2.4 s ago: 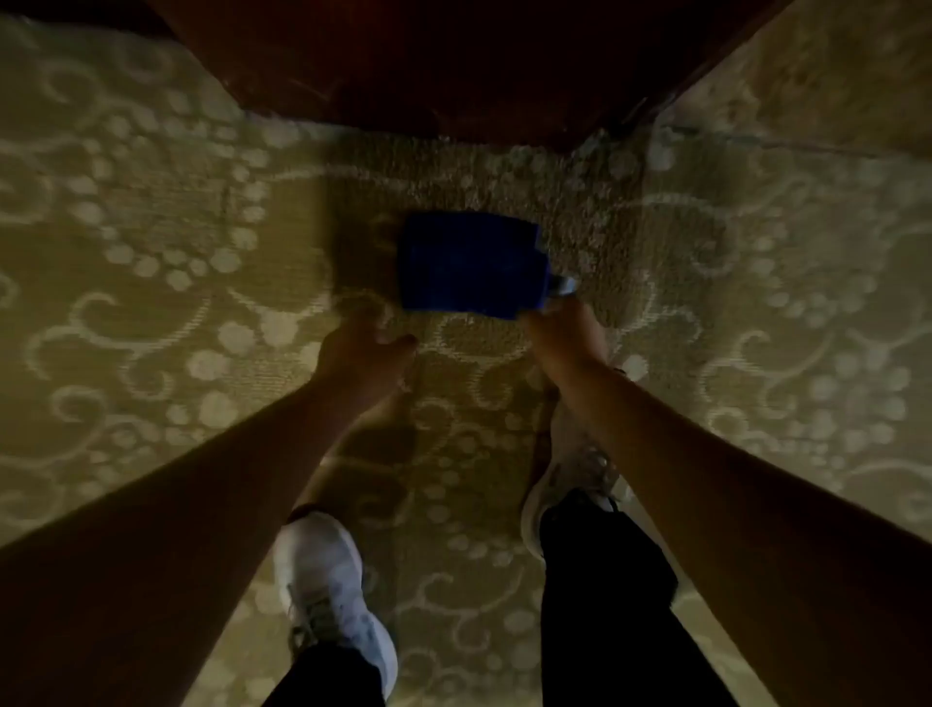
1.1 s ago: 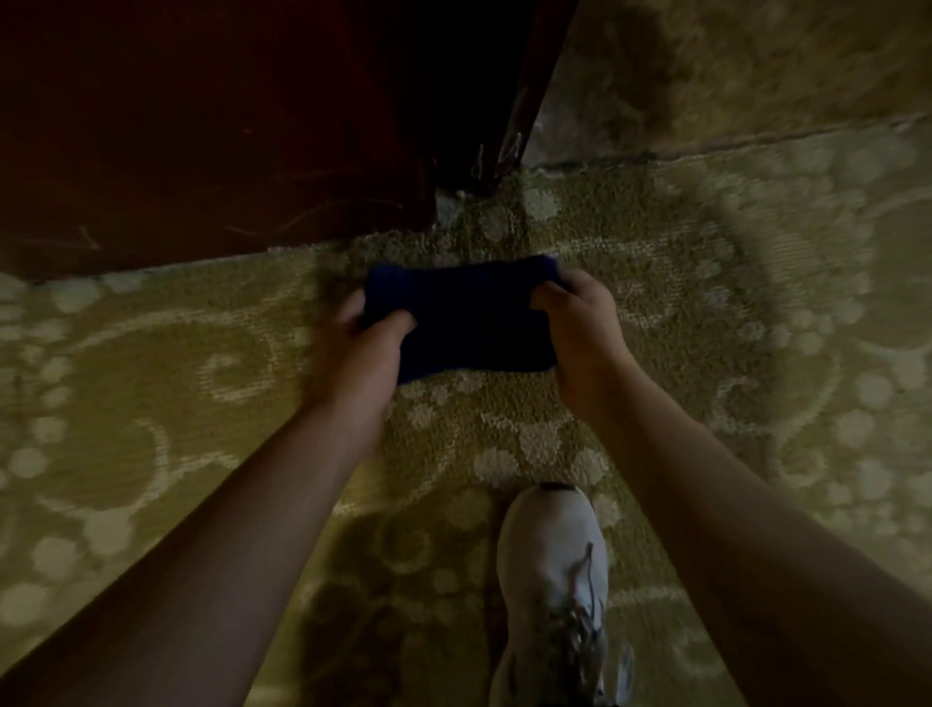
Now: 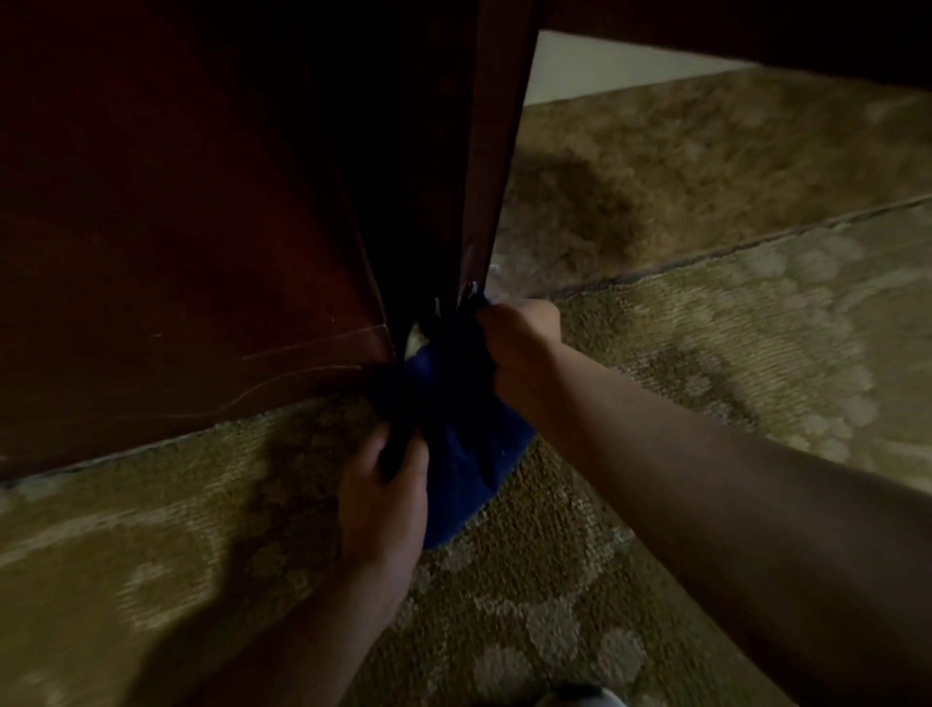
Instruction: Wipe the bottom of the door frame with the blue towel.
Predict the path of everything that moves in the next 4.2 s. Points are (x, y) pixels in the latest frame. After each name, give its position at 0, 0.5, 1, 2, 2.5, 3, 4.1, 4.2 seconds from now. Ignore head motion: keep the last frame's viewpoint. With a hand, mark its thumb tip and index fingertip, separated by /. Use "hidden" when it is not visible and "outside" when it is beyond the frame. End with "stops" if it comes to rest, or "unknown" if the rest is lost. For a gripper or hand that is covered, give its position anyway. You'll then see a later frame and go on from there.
blue towel: (459, 430) (444, 422) (448, 423) (399, 448) (404, 436) (394, 459) (380, 463) (382, 462)
left hand: (416, 422)/(389, 405) (418, 415)/(423, 393) (409, 420)/(413, 399) (343, 447)/(376, 423) (379, 438)/(390, 411) (339, 481)/(341, 462) (364, 512)/(319, 453) (362, 547)/(318, 477)
right hand: (467, 313)/(473, 318) (484, 268)/(480, 270) (484, 340)/(479, 353) (422, 336)/(431, 340) (438, 290)/(435, 272) (434, 333)/(432, 345) (413, 330)/(406, 329) (417, 340)/(406, 333)

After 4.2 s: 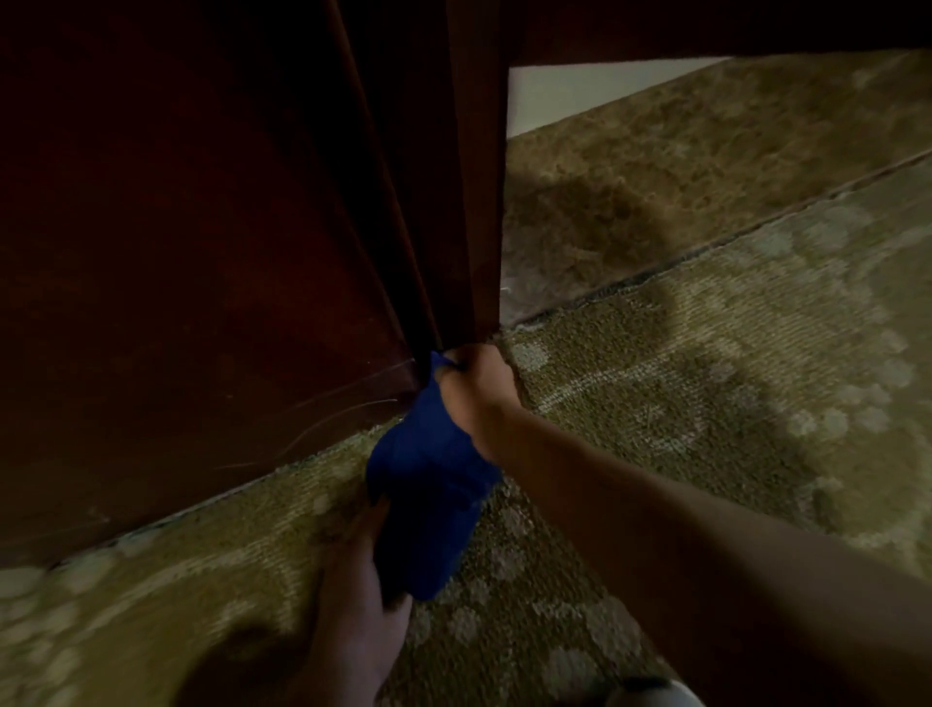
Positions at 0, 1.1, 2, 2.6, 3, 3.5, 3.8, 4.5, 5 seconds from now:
blue towel: (428, 484) (369, 479) (374, 471) (368, 473) (317, 471) (356, 446) (378, 461) (267, 610) (249, 552)
left hand: (421, 567)/(372, 505) (303, 464)/(303, 452) (318, 490)/(317, 460) (302, 487)/(305, 479) (245, 450)/(266, 436) (279, 431)/(292, 429) (321, 450)/(324, 438) (131, 621)/(149, 612) (151, 546)/(148, 524)
right hand: (444, 366)/(433, 362) (411, 411)/(410, 406) (418, 407)/(422, 395) (401, 416)/(411, 405) (353, 404)/(359, 384) (404, 389)/(401, 370) (430, 412)/(433, 403) (337, 523)/(344, 510) (280, 502)/(293, 484)

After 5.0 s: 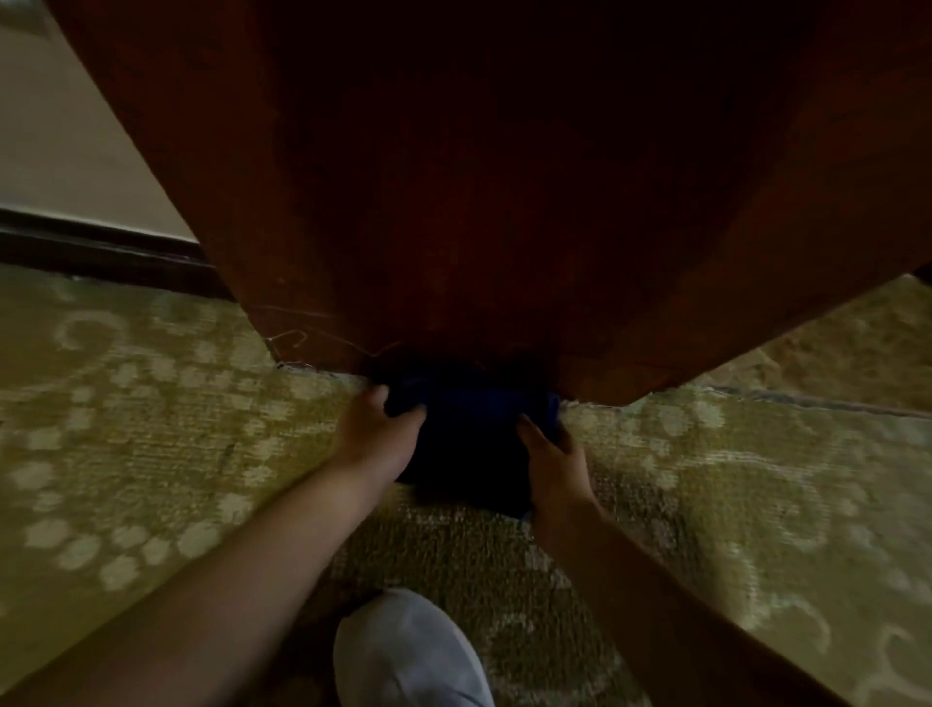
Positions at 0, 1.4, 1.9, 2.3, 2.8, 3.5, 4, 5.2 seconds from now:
blue towel: (472, 442) (380, 404) (369, 402) (311, 396) (340, 390) (429, 373) (613, 419) (328, 387)
left hand: (422, 395)/(394, 376) (320, 362)/(322, 365) (323, 350)/(335, 343) (248, 343)/(259, 349) (276, 335)/(292, 330) (353, 303)/(362, 285) (558, 378)/(563, 365) (247, 333)/(266, 330)
right hand: (516, 417)/(514, 409) (424, 382)/(423, 373) (422, 375)/(422, 382) (353, 367)/(358, 358) (384, 358)/(383, 356) (502, 335)/(491, 330) (674, 386)/(670, 388) (361, 363)/(366, 356)

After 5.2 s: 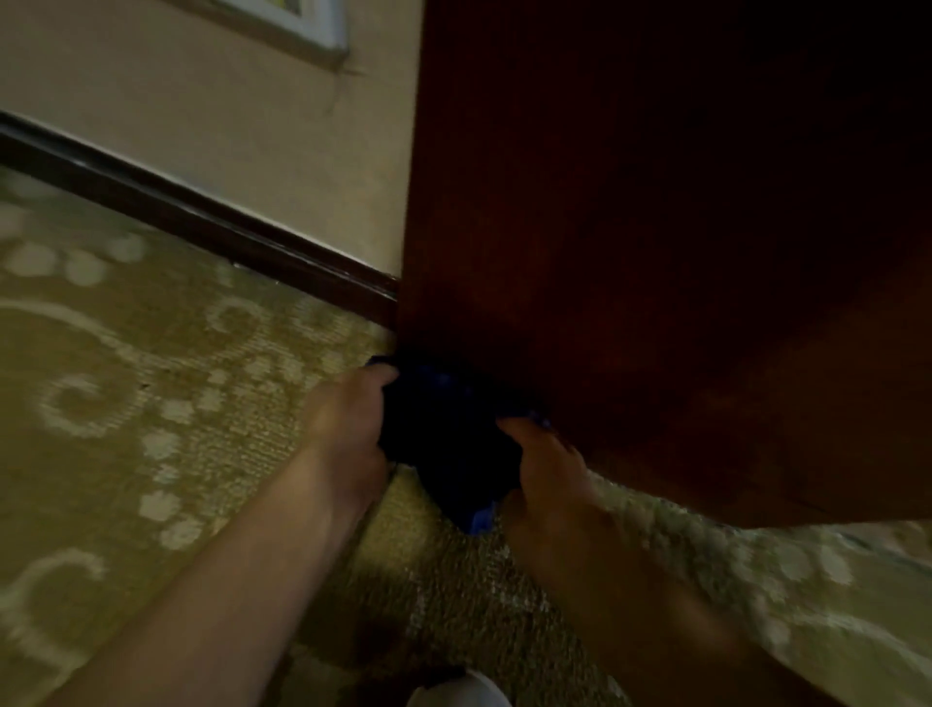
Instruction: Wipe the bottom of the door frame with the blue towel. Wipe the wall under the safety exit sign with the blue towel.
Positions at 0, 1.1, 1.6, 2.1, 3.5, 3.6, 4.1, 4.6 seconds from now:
blue towel: (453, 434) (413, 384) (437, 365) (388, 422) (298, 381) (303, 384) (326, 380) (379, 403)
left hand: (398, 365)/(410, 363) (379, 297)/(414, 274) (372, 284)/(404, 277) (232, 369)/(257, 353) (236, 330)/(265, 297) (259, 331)/(273, 309) (298, 311)/(311, 304) (374, 328)/(403, 333)
right hand: (491, 419)/(489, 408) (465, 396)/(438, 382) (467, 358)/(445, 345) (456, 362)/(452, 318) (328, 383)/(356, 396) (324, 380)/(372, 406) (335, 396)/(356, 373) (367, 448)/(387, 433)

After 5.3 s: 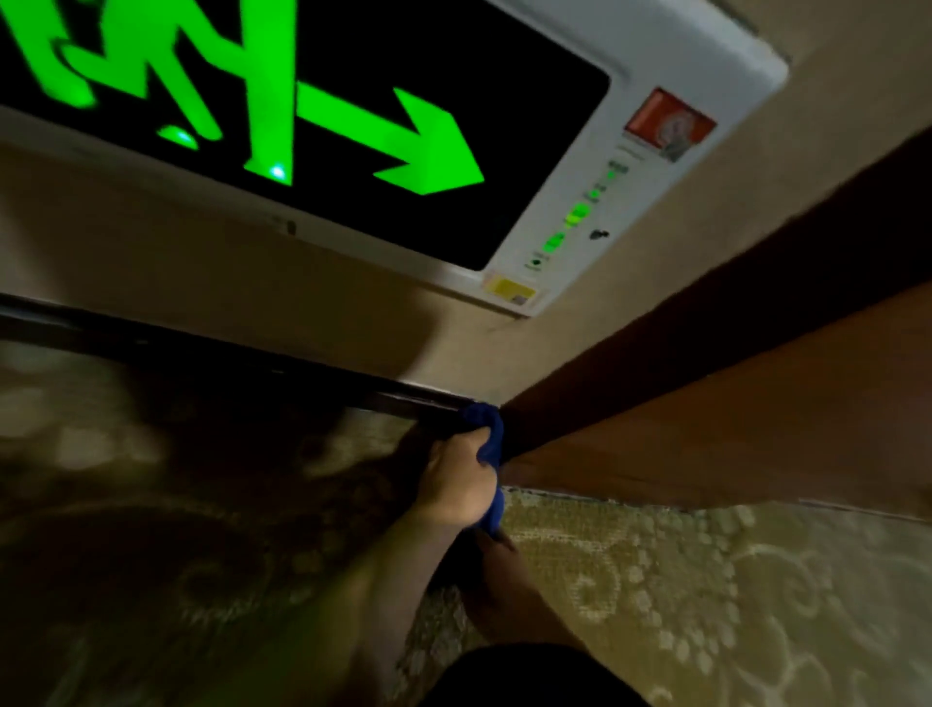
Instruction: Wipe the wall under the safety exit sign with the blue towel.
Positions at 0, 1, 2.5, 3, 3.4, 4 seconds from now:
blue towel: (489, 466) (421, 444) (371, 434) (338, 439) (311, 446) (311, 449)
left hand: (478, 456)/(488, 422) (391, 440)/(382, 428) (373, 451)/(377, 435) (325, 455)/(321, 435) (295, 456)/(283, 448) (231, 449)/(212, 424)
right hand: (470, 537)/(459, 519) (466, 416)/(476, 416) (411, 404)/(420, 395) (392, 399)/(397, 393) (369, 391)/(373, 388) (368, 404)/(369, 404)

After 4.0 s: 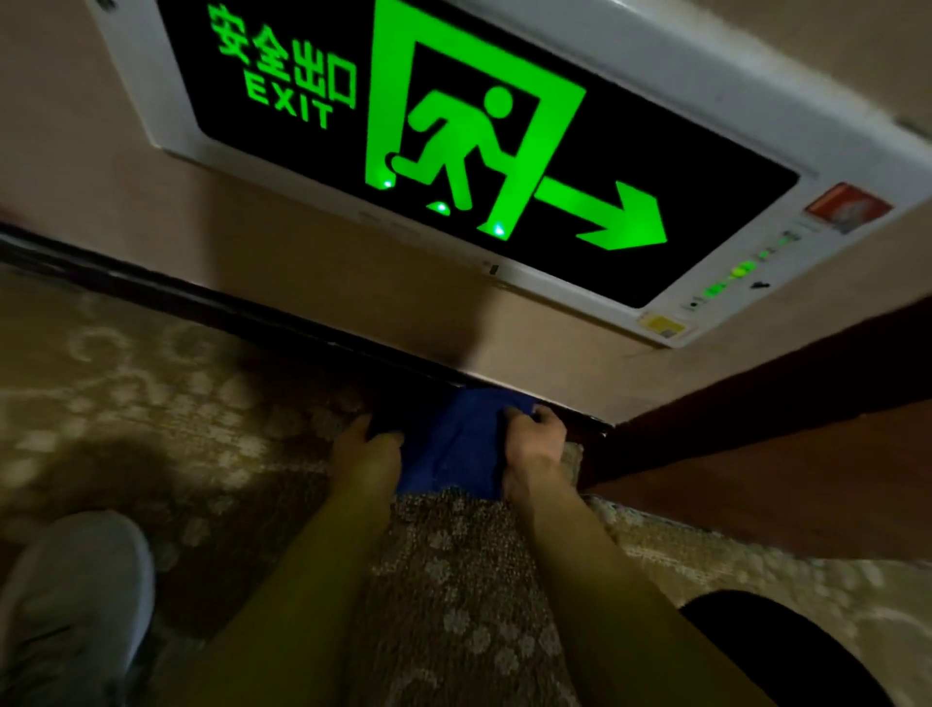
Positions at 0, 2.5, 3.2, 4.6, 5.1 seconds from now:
blue towel: (454, 443) (344, 400) (376, 391) (323, 391) (291, 384)
left hand: (398, 435)/(379, 414) (287, 397)/(290, 381) (340, 369)/(316, 378) (303, 410)/(302, 413) (269, 408)/(280, 413)
right hand: (501, 410)/(502, 410) (418, 388)/(442, 379) (390, 415)/(394, 401) (351, 346)/(362, 352) (312, 332)/(330, 337)

